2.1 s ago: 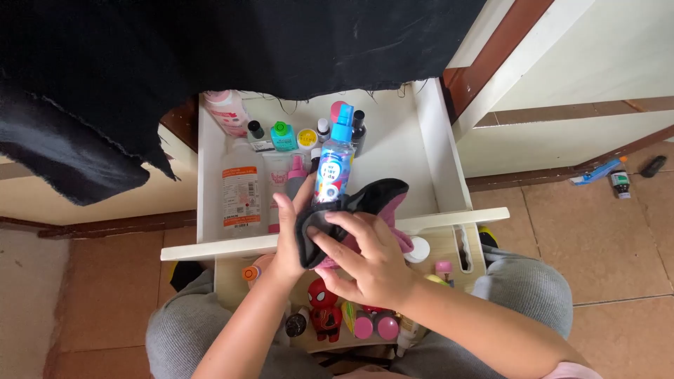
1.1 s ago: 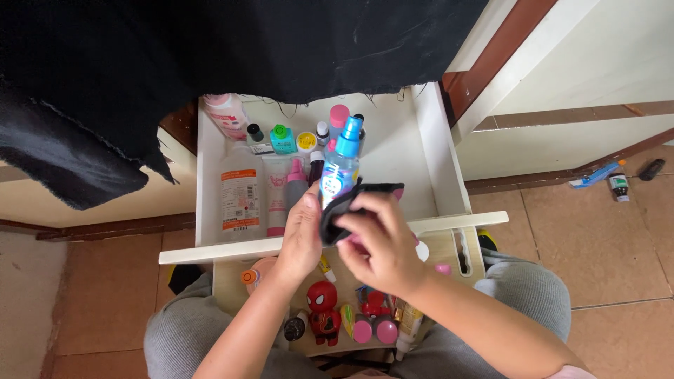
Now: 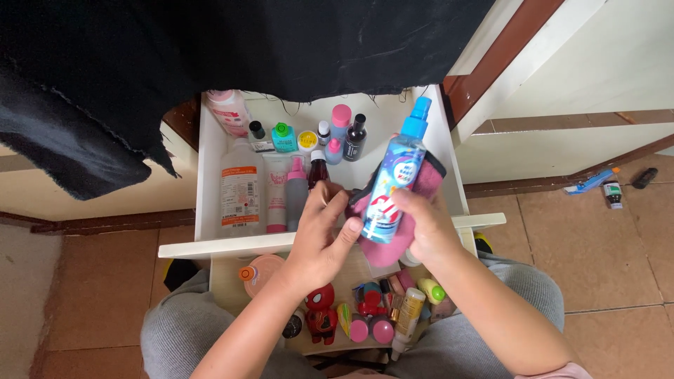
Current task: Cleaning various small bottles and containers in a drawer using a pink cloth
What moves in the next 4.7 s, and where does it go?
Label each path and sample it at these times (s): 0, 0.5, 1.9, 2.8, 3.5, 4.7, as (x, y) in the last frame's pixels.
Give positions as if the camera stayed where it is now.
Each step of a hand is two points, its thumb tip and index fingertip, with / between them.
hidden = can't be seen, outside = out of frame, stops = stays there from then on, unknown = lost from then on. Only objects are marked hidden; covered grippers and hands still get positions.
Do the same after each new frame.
blue spray bottle with colorful label: (396, 176) (397, 164) (407, 158) (361, 186) (391, 154) (351, 191)
pink and gray cloth: (402, 219) (385, 223) (376, 204) (373, 175) (372, 210) (359, 173)
left hand: (355, 219)/(352, 220) (384, 243)/(386, 217) (356, 233)/(371, 179) (349, 229)/(369, 209) (348, 236)/(377, 217) (355, 235)/(370, 198)
right hand: (380, 190)/(386, 162) (391, 163)/(396, 153) (402, 154)/(430, 117) (356, 200)/(368, 167) (378, 164)/(398, 137) (342, 208)/(352, 177)

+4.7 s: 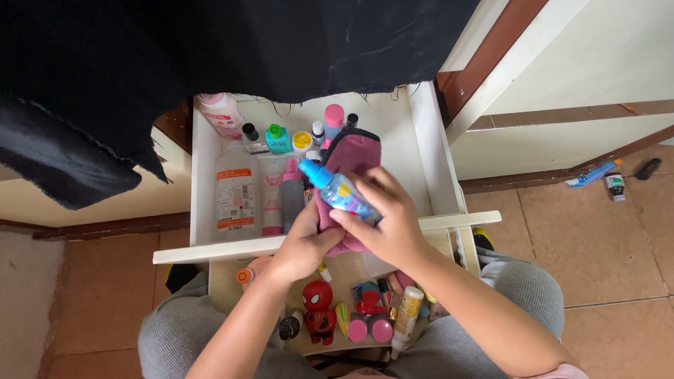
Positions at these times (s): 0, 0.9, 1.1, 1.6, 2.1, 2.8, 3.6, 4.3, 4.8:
blue spray bottle with colorful label: (341, 193) (350, 180) (373, 156) (336, 202) (366, 155) (389, 161) (297, 116) (283, 110) (289, 111)
pink and gray cloth: (351, 174) (350, 216) (355, 215) (351, 178) (352, 224) (358, 210) (228, 190) (256, 206) (258, 206)
left hand: (347, 236)/(363, 198) (335, 234)/(366, 209) (332, 242)/(364, 206) (330, 235)/(342, 205) (341, 235)/(367, 182) (343, 239)/(356, 183) (204, 206)/(206, 174) (229, 219)/(243, 211) (230, 220)/(244, 214)
right hand: (333, 210)/(342, 178) (341, 195)/(357, 166) (359, 168)/(378, 142) (341, 221)/(342, 183) (355, 173)/(377, 132) (386, 156)/(383, 153) (290, 123)/(299, 99) (281, 118)/(278, 96) (293, 120)/(293, 101)

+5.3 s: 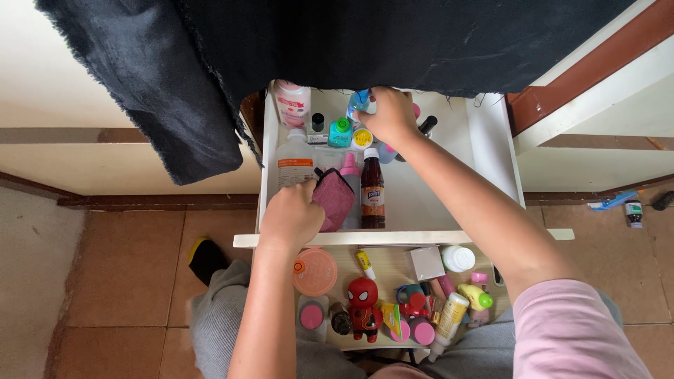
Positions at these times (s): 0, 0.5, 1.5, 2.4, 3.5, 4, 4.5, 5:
pink and gray cloth: (333, 199) (334, 199) (332, 198) (336, 199) (485, 195) (567, 194) (542, 197) (545, 177)
brown Vanilla Latte spray bottle: (341, 319) (341, 319) (341, 319) (341, 319) (341, 319) (341, 319) (342, 314) (359, 292)
left hand: (310, 211)/(315, 207) (311, 211)/(316, 207) (311, 210)/(314, 204) (313, 212)/(316, 208) (475, 273)/(488, 220) (387, 314)/(394, 287) (356, 325)/(350, 301) (365, 280)/(361, 268)
right hand: (360, 112)/(368, 102) (357, 104)/(369, 99) (362, 94)/(372, 80) (384, 120)/(372, 98) (451, 229)/(465, 179) (576, 208)/(544, 173) (544, 212)/(512, 183) (550, 198)/(531, 172)

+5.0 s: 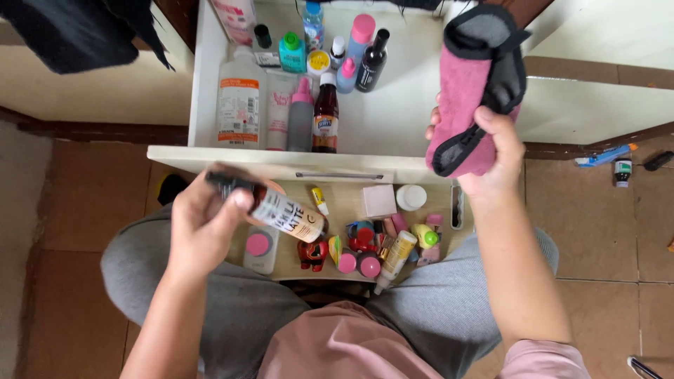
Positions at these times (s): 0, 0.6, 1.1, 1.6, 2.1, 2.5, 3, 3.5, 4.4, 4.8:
pink and gray cloth: (476, 93) (372, 127) (342, 113) (466, 31) (344, 116) (401, 53) (413, 48) (381, 102) (370, 112) (456, 71)
brown Vanilla Latte spray bottle: (274, 208) (311, 125) (340, 60) (356, 102) (349, 82) (356, 110) (358, 112) (343, 99) (344, 85) (370, 111)
left hand: (268, 191)/(270, 181) (345, 106)/(364, 95) (334, 99)/(348, 111) (327, 91)/(354, 119) (310, 95)/(352, 84) (322, 86)/(374, 106) (321, 88)/(372, 106) (316, 87)/(349, 128) (316, 74)/(351, 120) (351, 82)/(364, 128)
right hand: (476, 115)/(465, 88) (349, 124)/(368, 80) (339, 135)/(332, 107) (459, 39)/(466, 5) (353, 137)/(345, 127) (396, 78)/(407, 51) (393, 71)/(416, 57) (365, 114)/(380, 110) (346, 107)/(350, 95) (416, 73)/(421, 44)

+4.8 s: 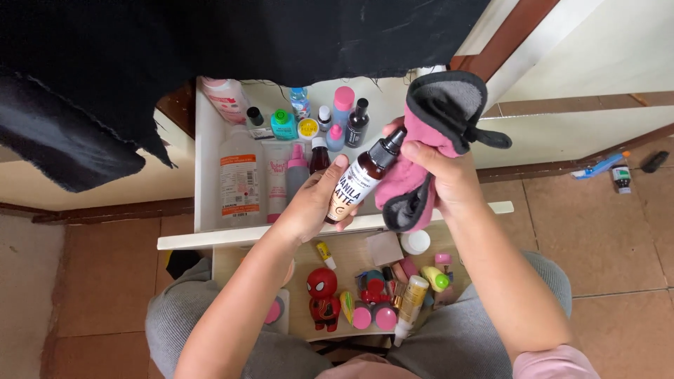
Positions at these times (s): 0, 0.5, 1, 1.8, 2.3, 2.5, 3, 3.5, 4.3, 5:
pink and gray cloth: (434, 142) (429, 140) (339, 199) (424, 192) (418, 191) (418, 188) (368, 182) (409, 161) (400, 174) (402, 162)
brown Vanilla Latte spray bottle: (362, 177) (366, 170) (349, 148) (372, 178) (376, 175) (375, 171) (363, 147) (365, 174) (362, 167) (374, 171)
left hand: (340, 157)/(358, 195) (340, 161)/(359, 189) (307, 149)/(347, 144) (349, 183)/(373, 187) (362, 187)/(378, 180) (360, 185)/(375, 180) (341, 170)/(358, 150) (347, 173)/(367, 154) (345, 168)/(365, 215) (367, 182)/(371, 219)
right hand: (398, 148)/(397, 122) (388, 130)/(405, 106) (331, 223)/(318, 193) (410, 150)/(399, 133) (408, 144)/(403, 132) (407, 139)/(402, 132) (353, 192)/(346, 167) (396, 150)/(411, 134) (397, 144)/(390, 129) (367, 168)/(380, 152)

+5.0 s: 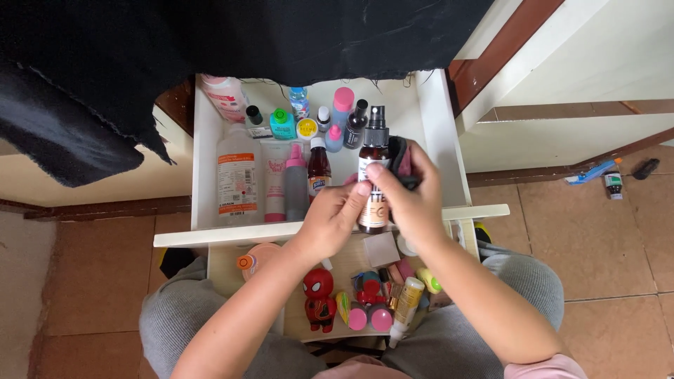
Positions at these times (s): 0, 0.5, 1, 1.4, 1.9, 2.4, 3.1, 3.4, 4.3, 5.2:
pink and gray cloth: (401, 163) (370, 189) (358, 174) (357, 203) (347, 182) (371, 209) (352, 194) (348, 214) (379, 165) (362, 191)
brown Vanilla Latte spray bottle: (374, 172) (425, 149) (428, 146) (393, 168) (371, 192) (429, 155) (378, 176) (355, 180) (345, 168) (335, 160)
left hand: (367, 182)/(369, 219) (379, 205)/(378, 176) (349, 179)/(343, 157) (366, 210)/(373, 201) (354, 193)/(364, 153) (374, 215)/(385, 202) (382, 217)/(373, 161) (369, 194)/(368, 165) (339, 162)/(353, 157) (311, 157)/(329, 129)
right hand: (367, 168)/(380, 153) (451, 129)/(419, 113) (428, 135)/(438, 115) (390, 156)/(396, 138) (352, 194)/(369, 163) (435, 146)/(442, 119) (391, 174)/(384, 137) (367, 172)/(346, 159) (379, 177)/(377, 140) (341, 211)/(321, 202)

